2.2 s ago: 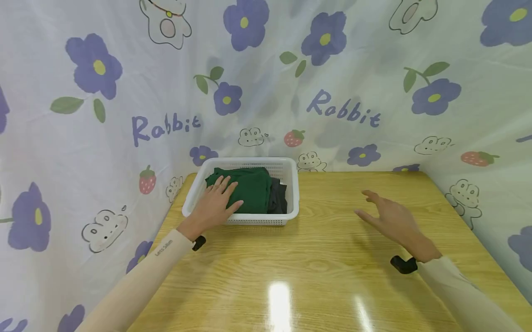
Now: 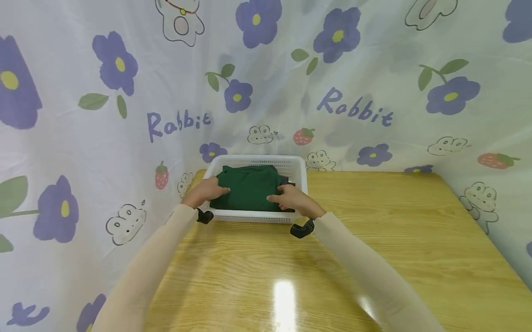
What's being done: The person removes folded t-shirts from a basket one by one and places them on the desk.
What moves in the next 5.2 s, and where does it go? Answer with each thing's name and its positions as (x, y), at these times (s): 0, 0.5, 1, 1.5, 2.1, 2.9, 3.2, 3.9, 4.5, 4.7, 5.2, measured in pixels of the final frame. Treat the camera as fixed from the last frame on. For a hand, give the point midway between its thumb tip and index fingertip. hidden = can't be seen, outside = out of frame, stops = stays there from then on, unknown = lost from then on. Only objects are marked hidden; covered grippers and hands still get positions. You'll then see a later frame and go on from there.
dark green folded t-shirt: (246, 188) (246, 188) (248, 188) (249, 188) (248, 188) (254, 183) (257, 182) (276, 179) (294, 178) (300, 179) (316, 180)
left hand: (214, 185) (214, 189) (214, 181) (224, 182) (224, 186) (224, 182) (229, 182) (248, 181) (265, 180) (271, 181) (288, 183)
right hand: (263, 194) (264, 192) (265, 186) (254, 191) (253, 191) (262, 183) (268, 182) (289, 180) (307, 180) (314, 181) (330, 182)

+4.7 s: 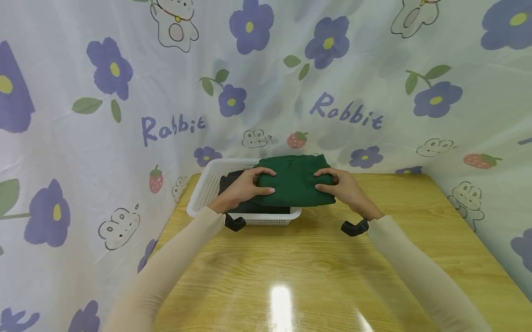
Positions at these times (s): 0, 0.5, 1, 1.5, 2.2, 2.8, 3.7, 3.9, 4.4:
dark green folded t-shirt: (294, 181) (310, 182) (326, 183) (344, 184) (359, 189) (368, 191) (371, 195) stops
left hand: (266, 183) (282, 185) (298, 186) (317, 187) (334, 190) (346, 194) stops
right hand: (308, 182) (323, 184) (339, 185) (355, 187) (369, 190) (378, 194) (381, 197) stops

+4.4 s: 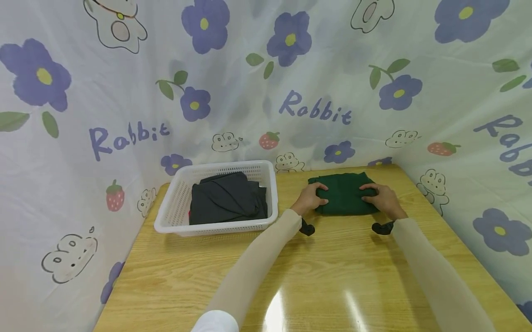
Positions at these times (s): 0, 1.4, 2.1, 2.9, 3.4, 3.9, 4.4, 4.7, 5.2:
dark gray folded t-shirt: (227, 198) (227, 198) (227, 198) (227, 198) (227, 198) (218, 201) stops
left hand: (320, 195) (312, 182) (266, 180) (217, 185) (199, 191) (194, 198) stops
right hand: (354, 194) (329, 180) (283, 181) (244, 194) (233, 200) (231, 203) (234, 196) stops

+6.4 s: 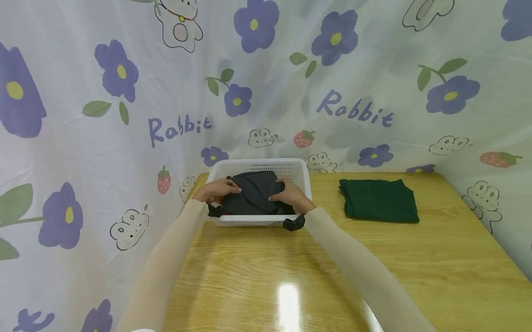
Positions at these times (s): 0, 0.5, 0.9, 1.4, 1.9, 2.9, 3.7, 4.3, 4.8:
dark gray folded t-shirt: (255, 193) (255, 193) (256, 192) (262, 185) (270, 182) (299, 182) (338, 193) (359, 207) (367, 220)
left hand: (231, 191) (231, 193) (231, 192) (231, 182) (237, 180) (260, 179) (299, 189) (319, 203) (327, 217)
right hand: (265, 188) (261, 192) (261, 193) (269, 182) (280, 177) (313, 177) (355, 191) (378, 206) (387, 220)

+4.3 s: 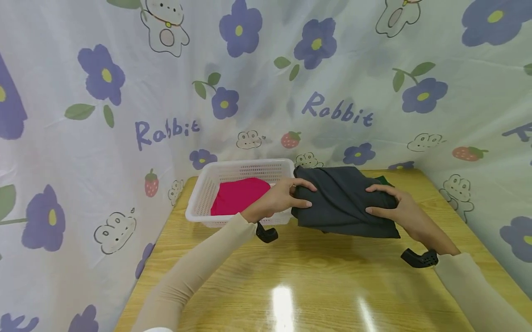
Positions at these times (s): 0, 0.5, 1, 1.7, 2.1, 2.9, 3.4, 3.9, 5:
dark gray folded t-shirt: (343, 201) (350, 213) (352, 225) (351, 237) (349, 242) (348, 242) stops
left hand: (305, 199) (313, 213) (315, 226) (314, 237) (313, 240) (311, 241) (311, 240) (310, 241) (280, 215)
right hand: (361, 200) (369, 214) (371, 225) (366, 237) (364, 241) (362, 241) (361, 239) (363, 239) (326, 207)

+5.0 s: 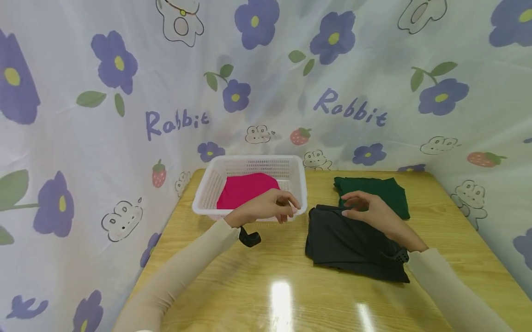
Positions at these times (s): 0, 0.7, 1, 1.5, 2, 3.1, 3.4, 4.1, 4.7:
left hand: (289, 213) (256, 185) (248, 183) (237, 176) (234, 177) (229, 187) (229, 186) (233, 191) (233, 191)
right hand: (336, 207) (304, 191) (294, 186) (276, 183) (261, 185) (258, 187) (256, 187) (250, 190) (251, 190)

